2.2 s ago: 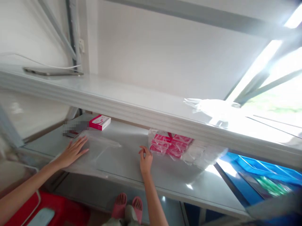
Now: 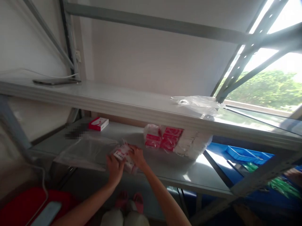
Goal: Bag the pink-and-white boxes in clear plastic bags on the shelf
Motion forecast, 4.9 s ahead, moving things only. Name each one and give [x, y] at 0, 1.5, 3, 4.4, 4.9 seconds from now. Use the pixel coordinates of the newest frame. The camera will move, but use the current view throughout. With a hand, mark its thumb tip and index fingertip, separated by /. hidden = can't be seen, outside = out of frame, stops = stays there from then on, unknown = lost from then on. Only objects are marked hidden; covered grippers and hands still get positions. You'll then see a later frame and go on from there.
pink-and-white box: [125, 157] [126, 157] [130, 156] [127, 157] [135, 143]
clear plastic bag: [126, 158] [126, 160] [130, 160] [131, 163] [134, 163]
left hand: [122, 159]/[112, 150] [117, 154]/[119, 153] [122, 147]/[123, 151] [116, 155]/[117, 147] [120, 149]/[121, 142]
right hand: [130, 149]/[128, 144] [130, 157]/[127, 153] [140, 153]/[139, 151] [126, 163]/[126, 148] [132, 143]/[132, 139]

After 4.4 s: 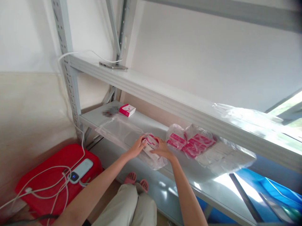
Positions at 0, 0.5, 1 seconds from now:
pink-and-white box: [151, 146] [161, 137] [169, 133]
left hand: [147, 143]/[147, 135] [151, 139]/[151, 132] [153, 136]/[153, 133]
right hand: [152, 152]/[154, 139] [164, 137]/[163, 133] [178, 129]/[169, 132]

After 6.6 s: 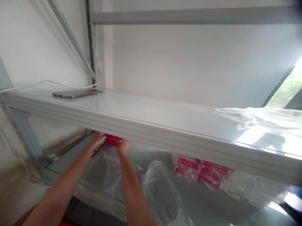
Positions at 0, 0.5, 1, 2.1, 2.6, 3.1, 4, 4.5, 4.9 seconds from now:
clear plastic bag: [163, 195] [163, 195] [159, 199] outside outside outside outside outside outside

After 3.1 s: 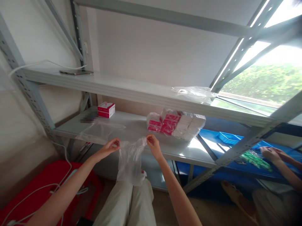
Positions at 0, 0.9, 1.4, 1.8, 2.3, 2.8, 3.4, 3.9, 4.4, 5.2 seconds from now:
clear plastic bag: [131, 161] [136, 152] [140, 152] [137, 158] [136, 156] [135, 155] [133, 152] [140, 137] [135, 134] [136, 133]
left hand: [120, 147]/[120, 144] [120, 141]/[120, 139] [132, 135]/[127, 137] [132, 139]/[128, 141] [127, 143]/[126, 142] [127, 137]/[126, 137] [128, 134]/[129, 132] [128, 138]/[127, 138] [125, 136]/[124, 136] [122, 135]/[120, 135]
right hand: [146, 140]/[146, 139] [154, 134]/[156, 134] [143, 135]/[141, 128] [137, 141]/[134, 135] [141, 140]/[139, 139] [141, 138]/[141, 137] [141, 134]/[139, 134] [145, 117]/[142, 117] [142, 116]/[140, 112] [153, 137]/[153, 134]

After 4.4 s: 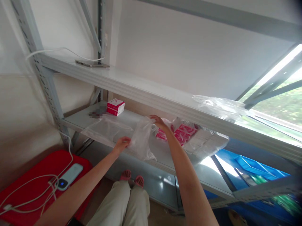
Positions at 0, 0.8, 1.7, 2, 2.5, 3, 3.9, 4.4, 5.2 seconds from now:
clear plastic bag: [142, 139] [143, 139] [142, 139] [142, 139] [143, 142] [144, 143] [145, 147] [144, 150] [139, 145]
left hand: [131, 141]/[130, 140] [129, 140]/[126, 139] [139, 149]/[139, 153] [134, 150]/[131, 154] [134, 153]/[133, 155] [133, 152]/[132, 154] [135, 157]/[134, 158] [131, 155]/[132, 160] [136, 155]/[134, 157]
right hand: [153, 121]/[151, 116] [163, 148]/[162, 144] [148, 152]/[149, 145] [154, 153]/[151, 148] [145, 157]/[144, 150] [143, 161]/[145, 145] unknown

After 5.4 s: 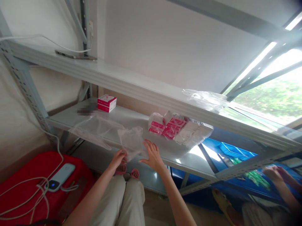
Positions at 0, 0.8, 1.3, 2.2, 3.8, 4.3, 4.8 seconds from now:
clear plastic bag: [131, 142] [135, 148] [137, 152] [95, 133] hidden [97, 130] [100, 129]
left hand: [127, 152]/[128, 151] [129, 155]/[132, 152] [132, 146]/[132, 148] [89, 117]/[90, 119] unknown
right hand: [141, 159]/[143, 142] [147, 160]/[148, 147] [144, 158]/[139, 156] [105, 116]/[108, 113] [122, 126]/[120, 124] [115, 115]/[118, 106] [89, 127]/[91, 118]

